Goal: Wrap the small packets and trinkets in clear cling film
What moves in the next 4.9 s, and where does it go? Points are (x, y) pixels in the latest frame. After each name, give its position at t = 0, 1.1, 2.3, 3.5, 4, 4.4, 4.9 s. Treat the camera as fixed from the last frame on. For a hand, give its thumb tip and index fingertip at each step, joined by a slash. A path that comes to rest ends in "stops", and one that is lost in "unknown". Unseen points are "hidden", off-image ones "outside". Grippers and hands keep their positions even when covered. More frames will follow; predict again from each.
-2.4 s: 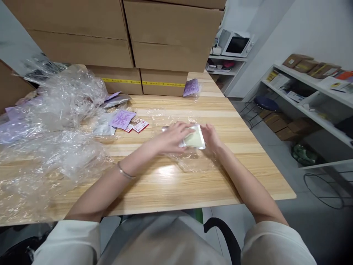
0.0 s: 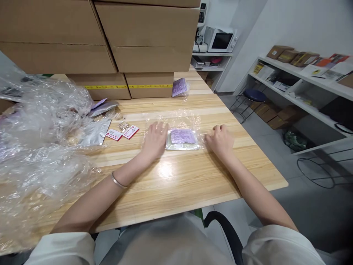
silver foil sachet with a pale face: (183, 146) (180, 140) (181, 141) (174, 138) (195, 93) hidden hidden
purple packet: (183, 137) hidden hidden hidden (193, 84) (180, 85) (177, 85)
clear cling film sheet: (179, 132) (179, 140) (180, 138) (176, 138) (193, 88) (180, 87) (178, 86)
left hand: (166, 138)/(169, 129) (160, 140)/(153, 142) (180, 144)/(178, 130) (176, 146)/(178, 140) (157, 128)/(161, 128) (165, 134)/(168, 132) (104, 113)/(77, 98)
right hand: (208, 132)/(212, 129) (197, 137)/(206, 143) (190, 148)/(187, 144) (185, 152)/(176, 141) (200, 83)/(200, 83) (177, 75)/(180, 80) (173, 121)/(171, 114)

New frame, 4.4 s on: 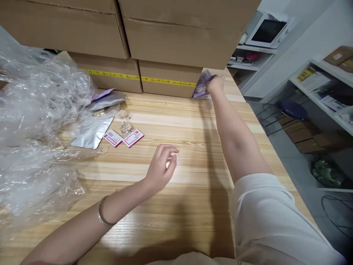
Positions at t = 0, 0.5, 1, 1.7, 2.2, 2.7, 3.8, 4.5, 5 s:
clear cling film sheet: hidden hidden (74, 92) (169, 125) (185, 158) (188, 185) (183, 173) (178, 157) (182, 149)
red and gold snack packet: hidden hidden hidden (140, 132) (140, 132) (140, 132) (179, 141) (186, 167) (186, 167)
small red and white packet: hidden hidden hidden (155, 131) (155, 131) (155, 131) (186, 144) (193, 164) (193, 164)
left hand: (175, 156)/(179, 153) (103, 111)/(67, 88) (89, 101)/(76, 89) (182, 164)/(193, 157) (184, 202)/(176, 205) (156, 181)/(139, 192) (144, 120)/(144, 121) (157, 200)/(165, 194) (149, 157)/(147, 157)
right hand: (205, 71)/(207, 78) (187, 133)/(187, 123) (189, 136)/(188, 126) (187, 132)/(179, 124) (190, 142)/(175, 132) (222, 163)/(222, 156) (185, 153)/(187, 144) (193, 215)/(177, 191) (226, 154)/(222, 163)

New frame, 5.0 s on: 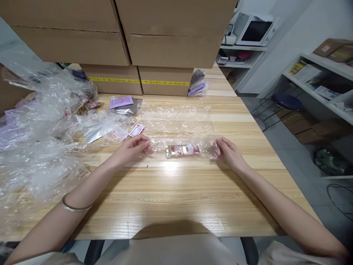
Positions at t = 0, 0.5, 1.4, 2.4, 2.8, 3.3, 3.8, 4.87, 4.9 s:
clear cling film sheet: (179, 136) (181, 132) (181, 132) (184, 134) (184, 136) (186, 136) (185, 138) (172, 134) (172, 134)
red and gold snack packet: (182, 151) (182, 151) (184, 142) (188, 137) (184, 139) (185, 135) (183, 137) (176, 137) (176, 136)
small red and white packet: (190, 152) (190, 152) (191, 145) (190, 134) (188, 137) (191, 140) (190, 143) hidden hidden
left hand: (151, 142)/(149, 144) (155, 134)/(156, 125) (154, 138)/(154, 142) (156, 137)/(158, 138) (158, 149)/(163, 138) (158, 135)/(158, 137) (154, 132)/(154, 123) (174, 148)/(180, 138) (171, 147)/(179, 137)
right hand: (217, 138)/(215, 147) (214, 134)/(217, 129) (213, 138)/(208, 142) (214, 137)/(211, 138) (210, 152)/(206, 137) (214, 135)/(213, 138) (218, 133)/(223, 133) (182, 145)/(176, 135) (182, 147)/(175, 136)

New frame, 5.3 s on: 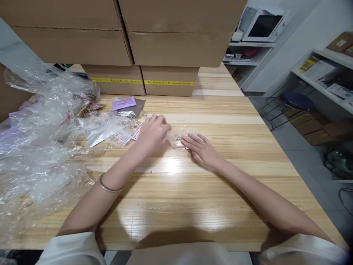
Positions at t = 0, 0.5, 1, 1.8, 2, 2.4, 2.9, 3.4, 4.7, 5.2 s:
clear cling film sheet: (181, 138) (201, 136) (196, 139) (198, 87) stops
red and gold snack packet: (183, 141) (200, 137) (195, 139) (198, 87) stops
clear cling film sheet: (112, 129) (112, 129) (112, 129) (112, 129) (112, 129) (128, 129) (169, 143) (187, 138) (176, 164) (179, 161)
small metal trinket: hidden hidden hidden hidden hidden hidden (194, 161) (201, 161) (219, 128) (201, 134)
left hand: (168, 134)/(170, 132) (195, 142)/(203, 131) (186, 140)/(197, 132) (149, 148)/(156, 141) (134, 135)/(125, 121) (131, 130)/(134, 126) (157, 126)/(166, 128) (166, 136)/(157, 122) (166, 125)/(162, 124) (198, 187)/(207, 166)
right hand: (192, 151)/(181, 142) (202, 144)/(213, 123) (201, 157)/(199, 133) (198, 86)/(201, 86) (199, 92)/(204, 90) (196, 129)/(195, 123) (177, 150)/(175, 123) (204, 127)/(205, 135) (206, 139)/(203, 123) (198, 116)/(198, 117)

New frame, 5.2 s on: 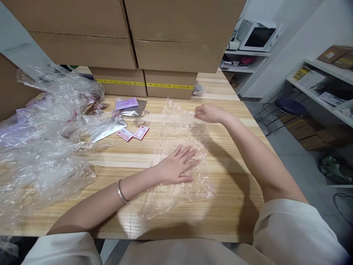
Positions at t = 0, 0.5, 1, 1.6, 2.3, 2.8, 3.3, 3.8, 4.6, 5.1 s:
clear cling film sheet: (176, 158) (177, 163) (177, 163) (181, 166) (180, 150) (183, 142) (187, 141) (189, 141) (188, 142) (187, 143)
small metal trinket: (197, 132) (181, 137) (179, 150) (179, 154) stops
left hand: (194, 183)/(202, 163) (181, 158)/(189, 157) (140, 121)/(142, 116) (160, 165)/(174, 161) (153, 179)/(160, 165) (159, 138)/(157, 151) (160, 134)/(159, 143) (165, 131)/(161, 141) (191, 169)/(195, 151) (170, 157)/(181, 153)
right hand: (195, 117)/(196, 118) (180, 138)/(176, 132) (181, 158)/(174, 143) (221, 170)/(207, 160) (209, 163)/(207, 165) (209, 143)/(212, 154) (213, 141)/(216, 149) (217, 145)/(218, 155) (200, 163)/(194, 145) (207, 161)/(196, 154)

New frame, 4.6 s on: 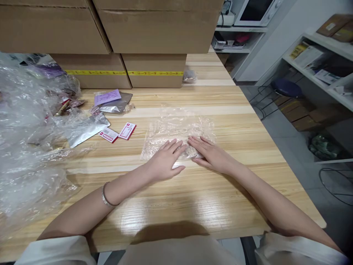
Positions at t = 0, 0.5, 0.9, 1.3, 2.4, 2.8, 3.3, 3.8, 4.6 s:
clear cling film sheet: (179, 138) (179, 140) (180, 134) (185, 133) (184, 137) (184, 137) (183, 139) (185, 138) (187, 138)
small metal trinket: (169, 154) (169, 154) (176, 141) (179, 137) (177, 138) (178, 136) (180, 138) (179, 139) (176, 138)
small clear trinket: (186, 152) (186, 152) (189, 142) (192, 138) hidden hidden (191, 138) (189, 138) hidden
left hand: (185, 167)/(188, 147) (161, 156)/(173, 151) (160, 139)/(159, 146) (161, 142)/(167, 130) (165, 153)/(168, 139) (159, 133)/(160, 136) (159, 137)/(159, 132) (179, 149)/(177, 133) (154, 142)/(164, 134)
right hand: (194, 159)/(186, 141) (202, 157)/(189, 150) (204, 146)/(204, 150) (205, 143)/(207, 134) (209, 148)/(201, 139) (209, 135)/(204, 135) (208, 135)/(208, 132) (189, 151)/(193, 128) (184, 162)/(179, 140)

